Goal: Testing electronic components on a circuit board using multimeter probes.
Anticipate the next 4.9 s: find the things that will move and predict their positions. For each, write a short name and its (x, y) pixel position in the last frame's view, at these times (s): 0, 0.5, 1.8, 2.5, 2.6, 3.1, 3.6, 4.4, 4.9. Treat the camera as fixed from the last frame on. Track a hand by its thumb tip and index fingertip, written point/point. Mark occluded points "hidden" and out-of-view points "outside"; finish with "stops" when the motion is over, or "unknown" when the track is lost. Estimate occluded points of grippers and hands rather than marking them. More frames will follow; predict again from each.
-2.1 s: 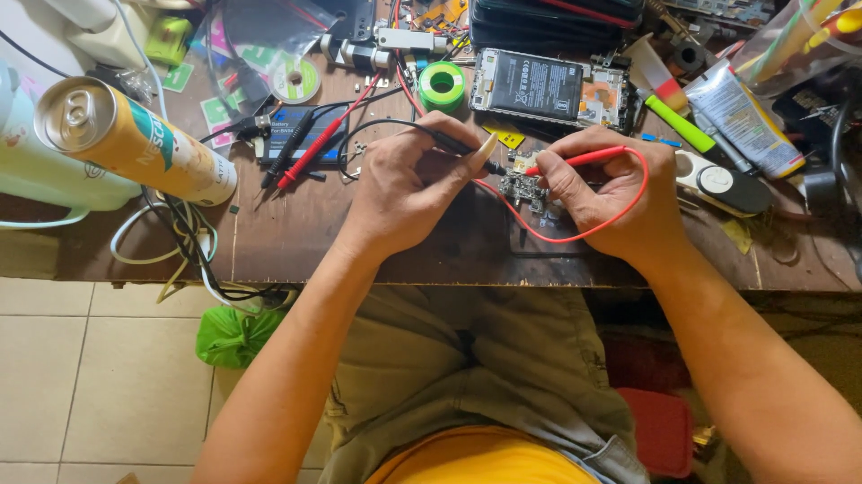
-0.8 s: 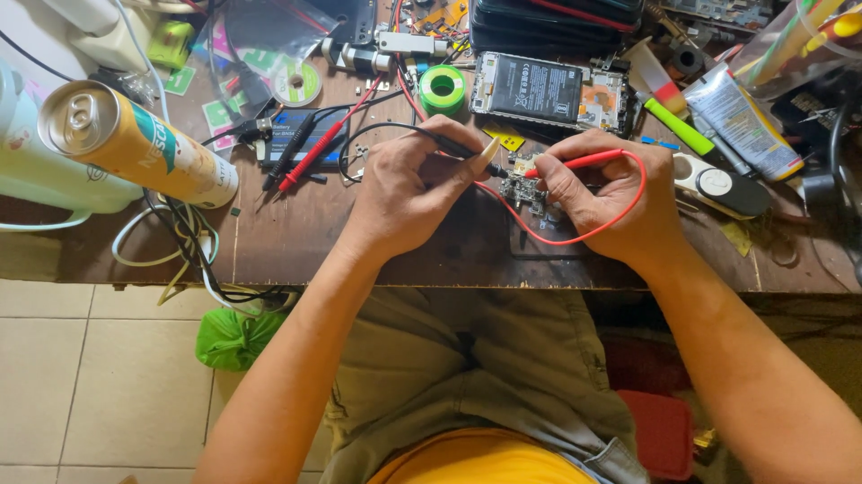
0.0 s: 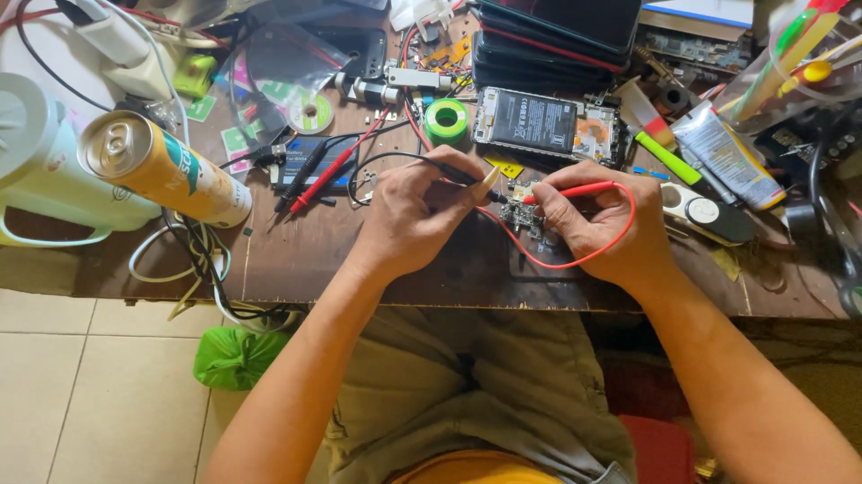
red multimeter probe: (574, 191) (575, 189) (568, 192) (570, 191) (570, 194) (569, 192) (586, 216) (576, 229) (581, 222)
right hand: (540, 186)/(542, 200) (539, 185)/(541, 193) (532, 189)/(536, 191) (532, 188)/(535, 193) (531, 188)/(534, 193) (533, 186)/(536, 193) (543, 206)/(548, 209) (547, 219)/(542, 214) (552, 213)/(546, 208)

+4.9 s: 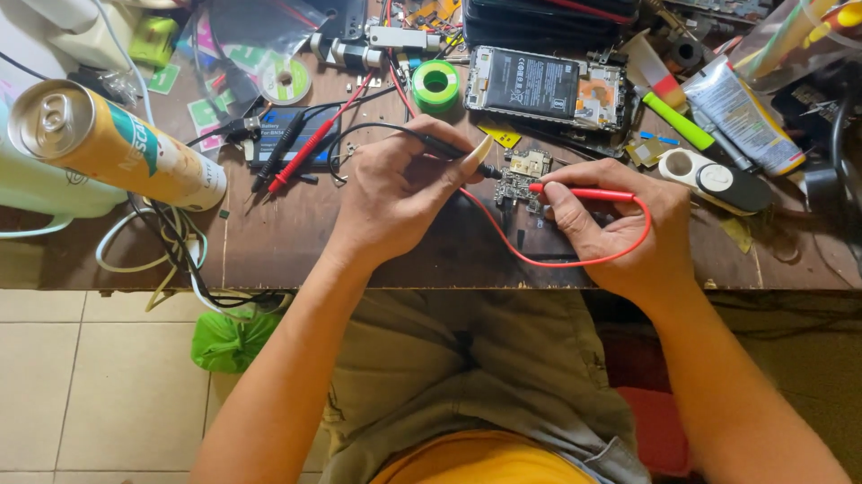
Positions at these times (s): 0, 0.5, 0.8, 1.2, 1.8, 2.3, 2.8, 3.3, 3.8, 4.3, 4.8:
black multimeter probe: (454, 153) (459, 157) (460, 158) (459, 157) (458, 159) (456, 161) (481, 207) stops
left hand: (479, 166)/(481, 150) (483, 173)/(484, 157) (483, 170)/(487, 156) (481, 172)/(486, 156) (479, 171)/(483, 156) (477, 169)/(483, 157) (502, 197)/(503, 197) stops

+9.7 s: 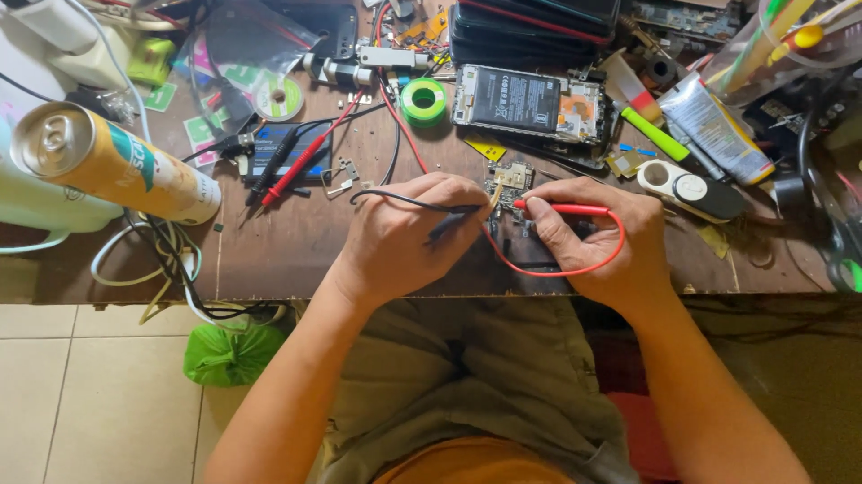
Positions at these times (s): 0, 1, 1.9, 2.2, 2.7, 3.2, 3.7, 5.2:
right hand: (532, 201)/(529, 199) (532, 202)/(531, 197) (532, 199)/(531, 195) (530, 200)/(530, 194) (532, 201)/(529, 197) (532, 198)/(528, 196) (534, 201)/(530, 196) (549, 203)/(546, 207)

